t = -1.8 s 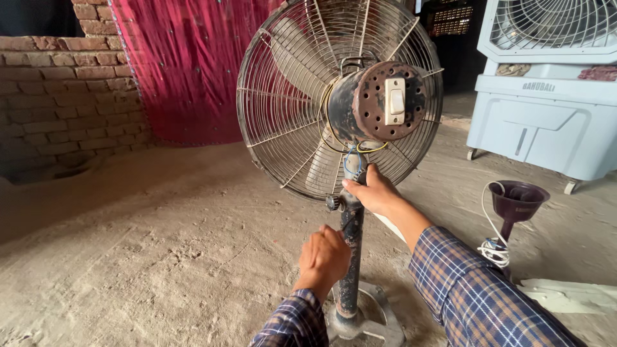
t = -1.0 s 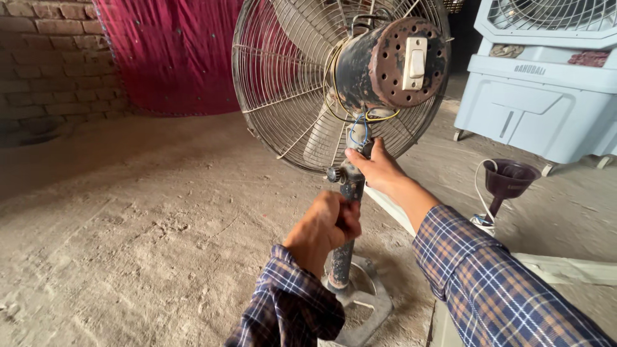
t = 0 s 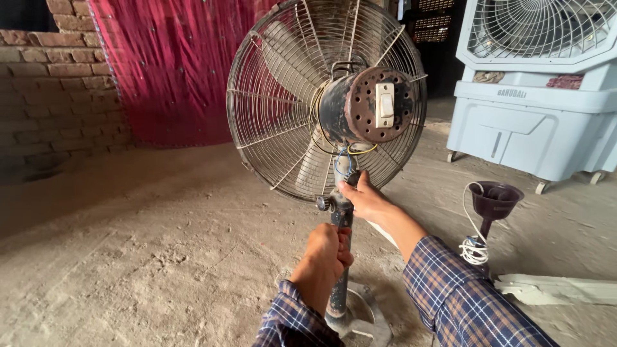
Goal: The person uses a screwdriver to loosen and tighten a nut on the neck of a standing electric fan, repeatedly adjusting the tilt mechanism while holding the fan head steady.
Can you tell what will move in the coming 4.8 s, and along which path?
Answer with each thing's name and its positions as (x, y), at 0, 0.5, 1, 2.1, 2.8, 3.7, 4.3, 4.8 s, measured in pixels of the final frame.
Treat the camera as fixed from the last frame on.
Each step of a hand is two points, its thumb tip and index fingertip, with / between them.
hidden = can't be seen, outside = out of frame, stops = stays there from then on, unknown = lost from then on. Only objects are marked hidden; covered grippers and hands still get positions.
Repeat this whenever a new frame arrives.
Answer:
left hand: (334, 227)/(345, 229) (337, 228)/(344, 229) (348, 236)/(335, 238) (338, 232)/(341, 252) (344, 227)/(348, 232) (346, 237)/(341, 241) (339, 229)/(349, 241) (338, 235)/(349, 242)
right hand: (339, 183)/(364, 170) (338, 189)/(358, 168) (336, 190)/(358, 168) (339, 188)/(357, 168) (337, 190)/(350, 172) (337, 189)/(359, 168) (337, 188)/(359, 166) (338, 189)/(354, 168)

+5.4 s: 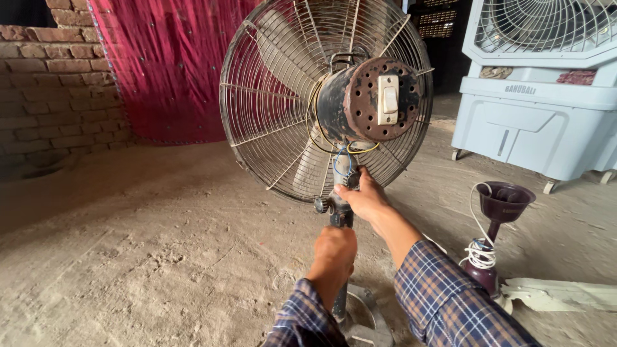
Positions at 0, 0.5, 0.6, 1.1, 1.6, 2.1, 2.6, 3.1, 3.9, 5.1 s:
thin dark screwdriver: hidden hidden hidden hidden hidden (324, 223) (304, 231) (300, 220) (305, 199) (312, 182)
left hand: (344, 234)/(352, 246) (341, 230)/(348, 235) (341, 228)/(347, 234) (348, 240)/(342, 242) (333, 226)/(331, 239) (311, 234)/(309, 237) (298, 235)/(292, 245) (294, 224)/(296, 232) (299, 206)/(299, 208) (329, 208)/(310, 207)
right hand: (338, 189)/(355, 170) (336, 187)/(353, 168) (336, 188)/(353, 169) (337, 189)/(355, 167) (336, 186)/(356, 165) (339, 196)/(349, 184) (336, 218)/(346, 224) (343, 217)/(344, 227) (362, 198)/(357, 203) (333, 193)/(330, 190)

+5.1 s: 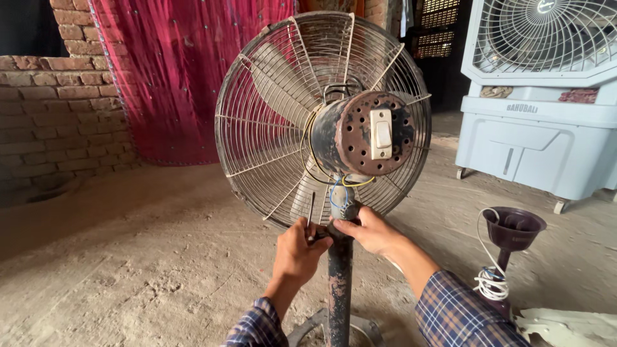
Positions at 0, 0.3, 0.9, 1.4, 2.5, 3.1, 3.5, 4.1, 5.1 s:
thin dark screwdriver: (310, 212) (310, 212) (302, 226) (286, 268) outside outside outside outside (271, 306)
small metal screw: hidden hidden hidden hidden hidden hidden outside hidden (296, 316)
left hand: (329, 240)/(309, 239) (329, 243)/(309, 238) (316, 246)/(300, 256) (297, 288)/(281, 297) outside outside outside outside (289, 330)/(290, 322)
right hand: (333, 223)/(331, 219) (334, 224)/(337, 223) (361, 231)/(352, 232) (363, 238)/(358, 231) outside outside outside outside (302, 318)/(297, 312)

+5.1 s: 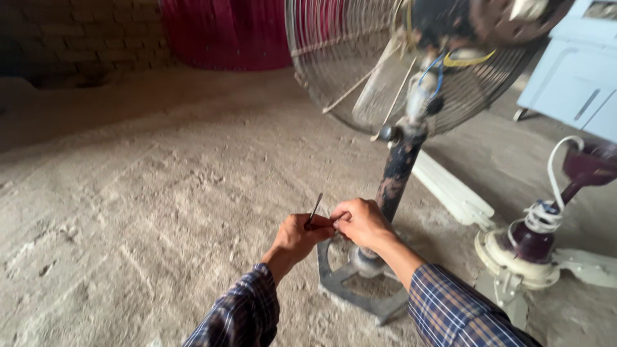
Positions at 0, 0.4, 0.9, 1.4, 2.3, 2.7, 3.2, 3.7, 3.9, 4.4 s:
thin dark screwdriver: (313, 211) (334, 174) (372, 106) (365, 99) (378, 115) (374, 117) (381, 122) (379, 124) (383, 123) (375, 123)
small metal screw: (334, 223) (357, 186) hidden hidden hidden hidden hidden hidden hidden hidden
left hand: (328, 232)/(329, 226) (351, 194)/(346, 189) (384, 128)/(382, 119) (377, 108)/(374, 108) (392, 137)/(387, 134) stops
right hand: (340, 225)/(335, 220) (359, 186)/(361, 187) (428, 117)/(431, 124) (482, 95)/(481, 97) (402, 127)/(407, 117) (401, 127)/(403, 119) (401, 130)/(405, 122) (401, 126)/(409, 115) (402, 127)/(409, 117) (402, 124)/(414, 104)

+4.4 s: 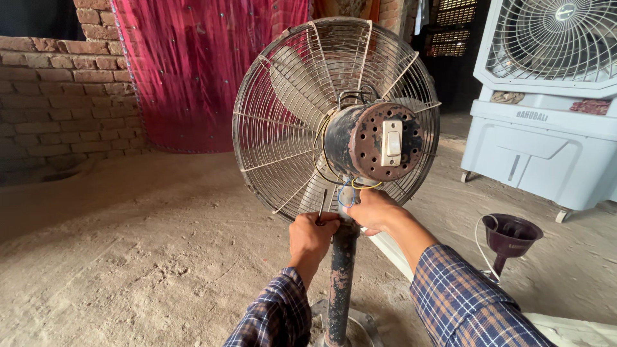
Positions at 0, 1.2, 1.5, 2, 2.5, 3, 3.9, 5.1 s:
thin dark screwdriver: (321, 208) (335, 211) (330, 216) (328, 214) (338, 215) (337, 217) (338, 215) (331, 214)

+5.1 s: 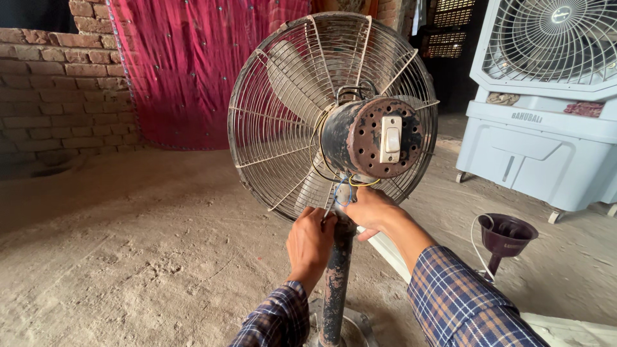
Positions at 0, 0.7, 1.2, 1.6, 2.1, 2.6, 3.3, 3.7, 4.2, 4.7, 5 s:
thin dark screwdriver: (327, 212) (334, 208) (321, 208) (311, 217) (322, 220) stops
left hand: (334, 218)/(327, 221) (334, 214)/(329, 219) (323, 214)/(317, 220) (303, 217)/(304, 218) (308, 217)/(304, 222) (309, 220)/(305, 222) (309, 218)/(305, 222) (311, 221)/(306, 222) (309, 219)/(306, 220) (311, 218)/(306, 223) (305, 221)/(302, 226)
right hand: (342, 206)/(348, 191) (342, 207)/(348, 194) (342, 205)/(350, 187) (341, 205)/(348, 189) (344, 208)/(348, 198) (340, 206)/(348, 198) (342, 207)/(347, 191) (339, 205)/(348, 191) (339, 204)/(348, 195) (340, 204)/(348, 191) (340, 206)/(351, 213)

